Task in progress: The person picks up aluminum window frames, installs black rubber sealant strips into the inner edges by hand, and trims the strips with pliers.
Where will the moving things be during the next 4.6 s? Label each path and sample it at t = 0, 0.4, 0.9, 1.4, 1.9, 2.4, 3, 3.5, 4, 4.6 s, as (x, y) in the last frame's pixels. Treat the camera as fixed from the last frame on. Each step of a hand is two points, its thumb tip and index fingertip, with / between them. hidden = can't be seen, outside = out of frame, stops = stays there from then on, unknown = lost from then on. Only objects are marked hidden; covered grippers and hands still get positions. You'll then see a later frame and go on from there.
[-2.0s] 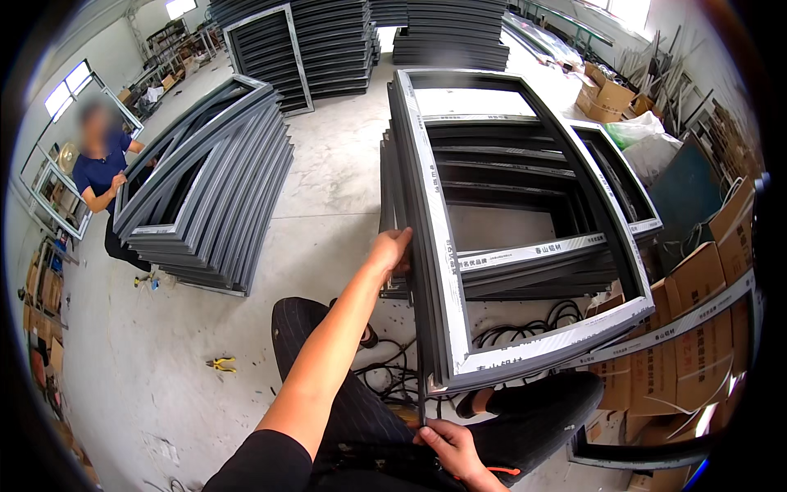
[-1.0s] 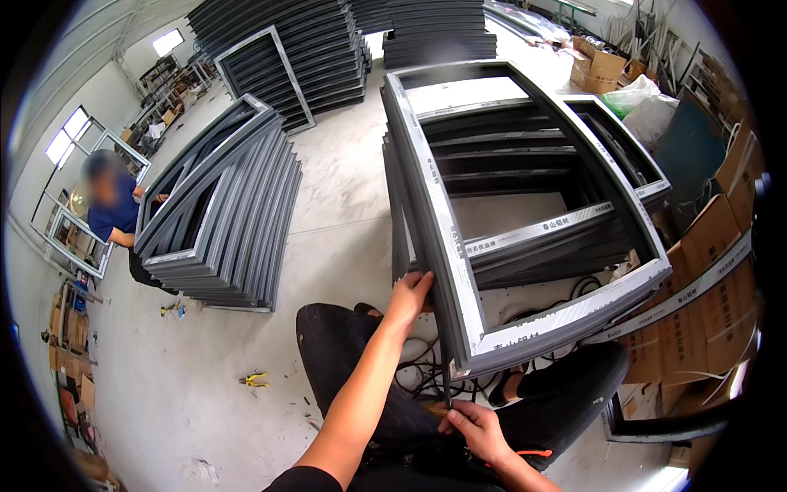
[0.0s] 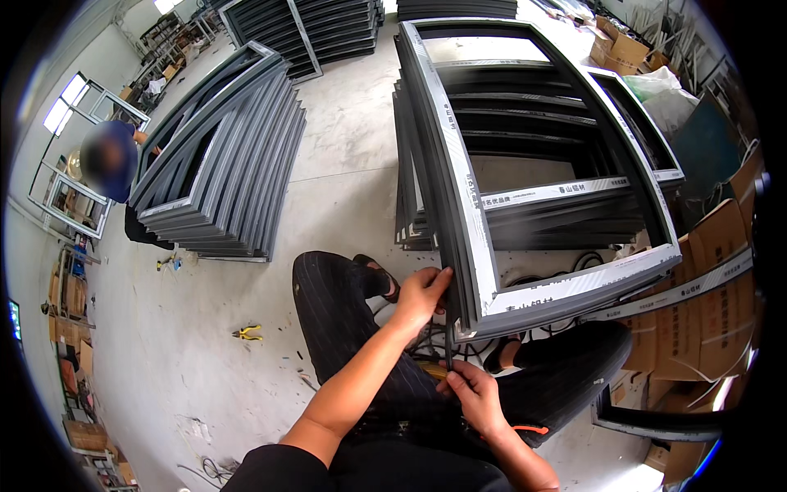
black rubber sealant strip: (449, 344) (450, 348) (458, 351) (461, 348) (427, 328) (442, 334) (435, 336) stops
orange-handled cutting pliers: (524, 430) (524, 430) (524, 430) (524, 430) (524, 430) (524, 430) (501, 428) (536, 408) (502, 372) (485, 360)
left hand: (449, 274)/(452, 288) (452, 298)/(451, 309) (454, 310)/(455, 324) (461, 321)/(470, 328) (419, 292)/(427, 298) (440, 318)/(452, 327) (428, 345)/(443, 362) (436, 341)/(445, 353) (434, 339)/(439, 356) (432, 337)/(429, 356)
right hand: (452, 375)/(446, 367) (450, 375)/(443, 369) (463, 380)/(469, 362) unknown

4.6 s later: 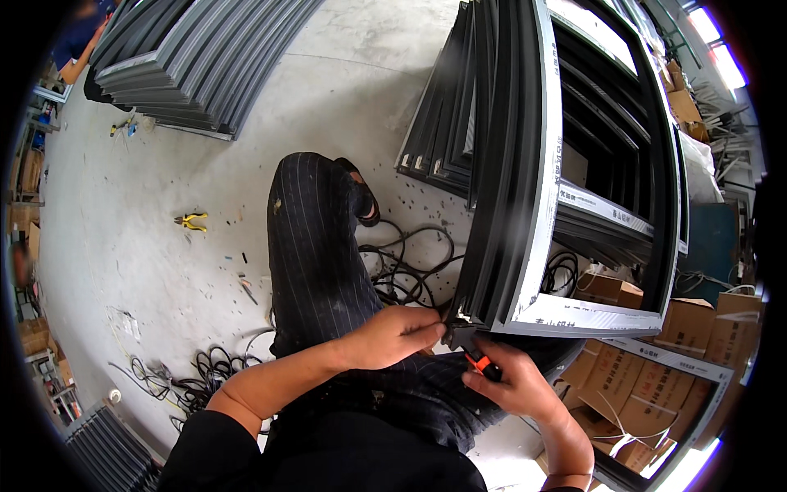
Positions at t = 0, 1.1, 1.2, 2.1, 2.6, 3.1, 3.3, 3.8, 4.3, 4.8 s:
black rubber sealant strip: (445, 322) (436, 320) (439, 323) (434, 336) (452, 328) (462, 322) stops
orange-handled cutting pliers: (478, 355) (489, 387) (472, 418) (467, 436) stops
left hand: (444, 329)/(430, 345) (434, 323)/(425, 342) (434, 323)/(432, 342) (452, 296)/(447, 306) (451, 278)/(447, 286) (452, 307)/(444, 318) (457, 311)/(448, 322) (451, 307)/(448, 320) (448, 304)/(445, 313) (456, 313)/(450, 322)
right hand: (468, 378)/(473, 349) (482, 390)/(494, 365) (463, 429)/(478, 404) (425, 363)/(428, 350) (471, 355)/(478, 342) (486, 344)/(487, 323) (485, 342)/(488, 320) (487, 344)/(489, 326) (489, 340)/(488, 320) (484, 342)/(484, 322)

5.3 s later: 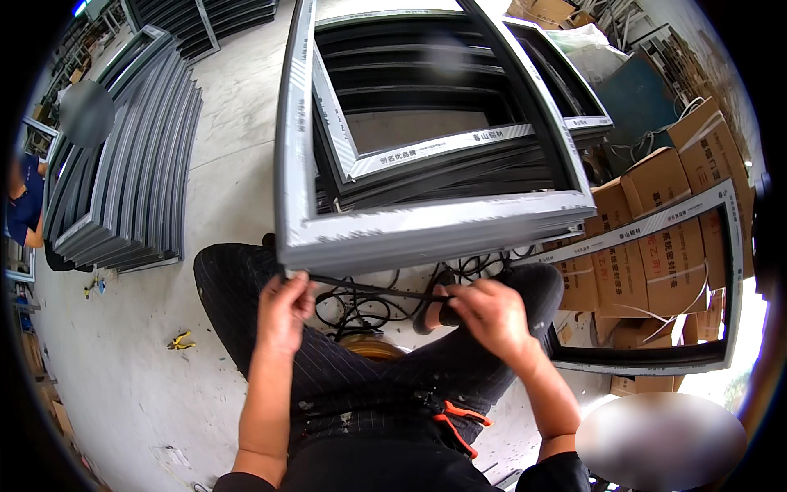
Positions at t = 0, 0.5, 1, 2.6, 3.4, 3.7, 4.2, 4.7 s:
gray aluminum window frame with white film: (424, 101) (409, 81) (408, 88) stops
black rubber sealant strip: (375, 290) (379, 244) (377, 244) (344, 318) (381, 329) (372, 331) (368, 332) (369, 321)
orange-handled cutting pliers: (450, 418) (450, 418) (450, 418) (445, 407) (399, 355) (394, 352) (391, 346) (451, 404)
left hand: (300, 273)/(303, 275) (267, 247)/(270, 251) (265, 246)/(272, 254) (346, 324)/(344, 319) (378, 340)/(375, 334) (365, 345)/(356, 340) (363, 344)/(351, 337) (376, 327)/(371, 315)
right hand: (455, 304)/(457, 292) (489, 245)/(492, 235) (489, 244)/(492, 234) (423, 402)/(423, 379) (384, 383)/(379, 362) (380, 370)/(377, 345) (395, 356)/(393, 331) (457, 411)/(459, 390)

